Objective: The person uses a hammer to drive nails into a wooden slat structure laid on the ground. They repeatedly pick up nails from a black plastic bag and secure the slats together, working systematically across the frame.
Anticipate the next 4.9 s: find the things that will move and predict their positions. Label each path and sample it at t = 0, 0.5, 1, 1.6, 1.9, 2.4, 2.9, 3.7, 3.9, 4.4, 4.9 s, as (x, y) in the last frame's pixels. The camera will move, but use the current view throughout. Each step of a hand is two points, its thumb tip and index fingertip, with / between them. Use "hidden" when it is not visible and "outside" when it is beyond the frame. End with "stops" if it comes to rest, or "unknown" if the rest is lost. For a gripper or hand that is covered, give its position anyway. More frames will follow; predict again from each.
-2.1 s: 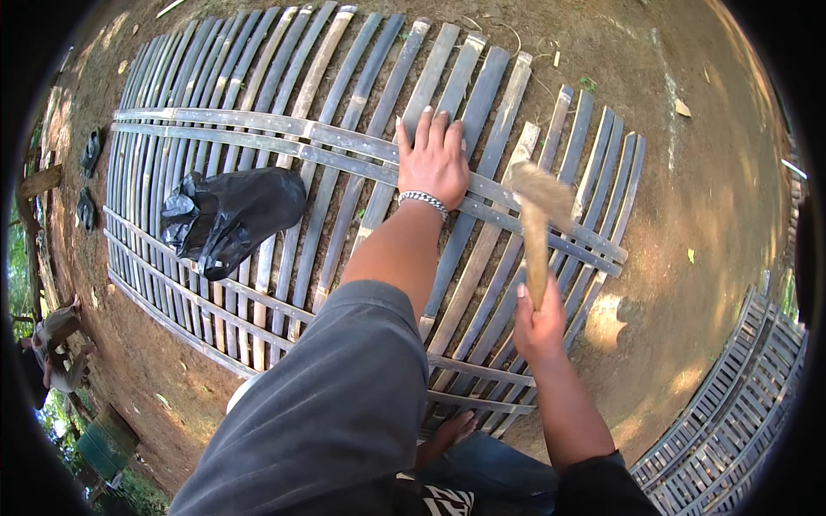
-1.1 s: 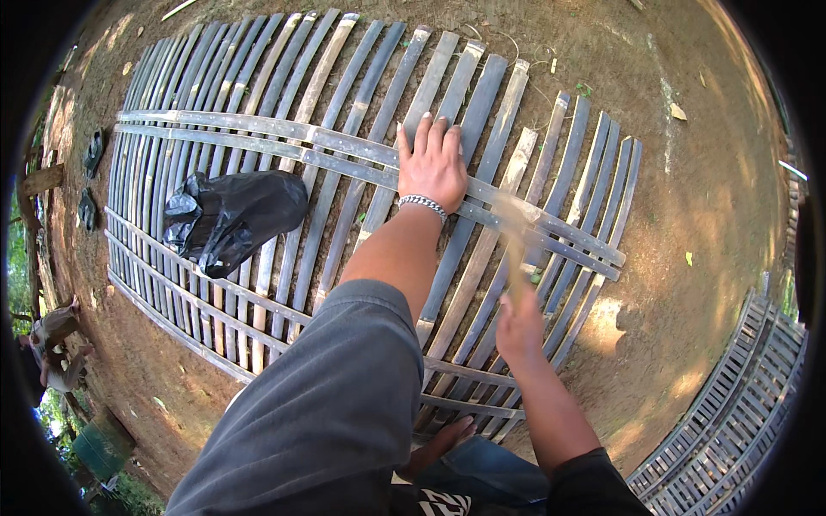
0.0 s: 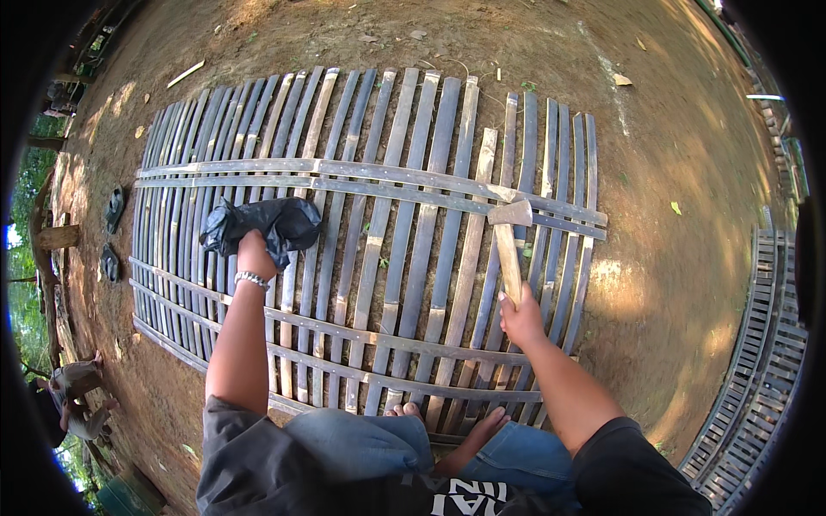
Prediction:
wooden-handled hatchet hammer: (506, 243) (502, 245) (503, 244) (508, 244) (508, 244) (512, 245) (510, 244) (513, 248) (509, 252) (468, 218) (486, 216)
small metal nail: hidden hidden hidden hidden hidden (260, 248) (423, 206) (432, 199) stops
left hand: (264, 241)/(265, 239) (274, 235)/(267, 238) (262, 231)/(259, 231) (259, 230)/(253, 224) (260, 228)/(255, 225) (262, 249)/(257, 246) (425, 211)/(419, 209) (431, 199)/(427, 199) (433, 201)/(429, 202) stops
right hand: (498, 295)/(507, 292) (497, 295)/(507, 293) (498, 294)/(507, 293) (499, 294)/(509, 290) (500, 293)/(509, 289) (501, 295)/(511, 288) (500, 294)/(510, 289) (502, 298)/(510, 293) (502, 302)/(508, 296) (486, 269)/(493, 246) (490, 263)/(496, 234)

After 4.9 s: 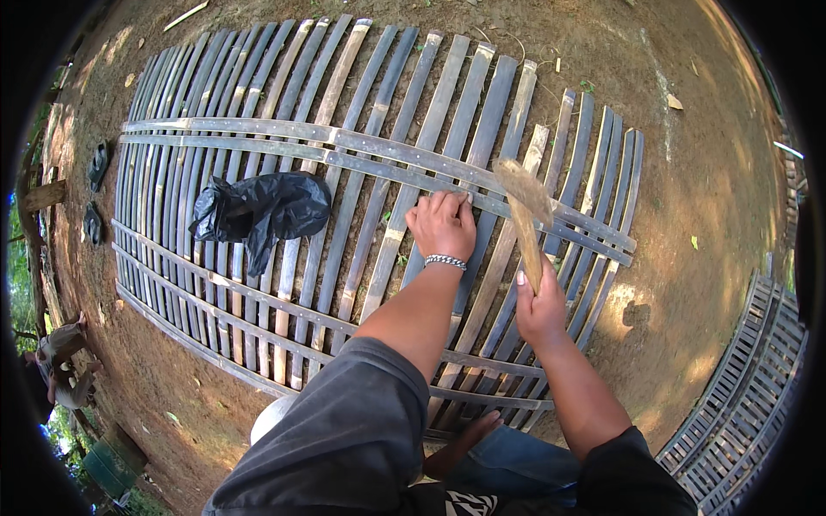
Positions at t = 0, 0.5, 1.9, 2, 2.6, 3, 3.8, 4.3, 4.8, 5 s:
wooden-handled hatchet hammer: (524, 226) (502, 221) (531, 226) (505, 224) (598, 173) (608, 169) (539, 191) (598, 178) (646, 244) (506, 226)
left hand: (464, 201)/(462, 200) (465, 200)/(464, 201) (448, 139)/(440, 117) stops
right hand: (520, 278)/(531, 248) (518, 278)/(525, 251) (521, 279)/(531, 252) (522, 280)/(532, 255) (562, 253)/(567, 235) (553, 253)/(561, 235) (526, 271)/(537, 245) (553, 260)/(555, 245) (563, 277)/(577, 247) (516, 276)/(528, 257)

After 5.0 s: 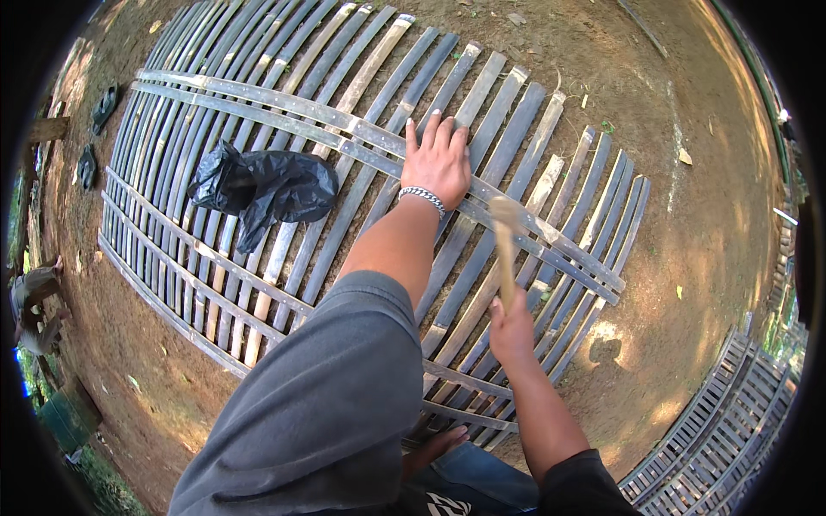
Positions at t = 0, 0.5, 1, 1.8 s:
wooden-handled hatchet hammer: (505, 248) (499, 284) (505, 301) (503, 300)
black plastic bag: (263, 187) (263, 187) (263, 187) (276, 175)
left hand: (460, 152)/(460, 129) (460, 150)/(457, 127) (232, 209)/(227, 197) (267, 189)/(267, 191)
right hand: (506, 299)/(521, 281) (490, 335)/(501, 319) (483, 340)/(485, 341) (479, 340)/(483, 341)

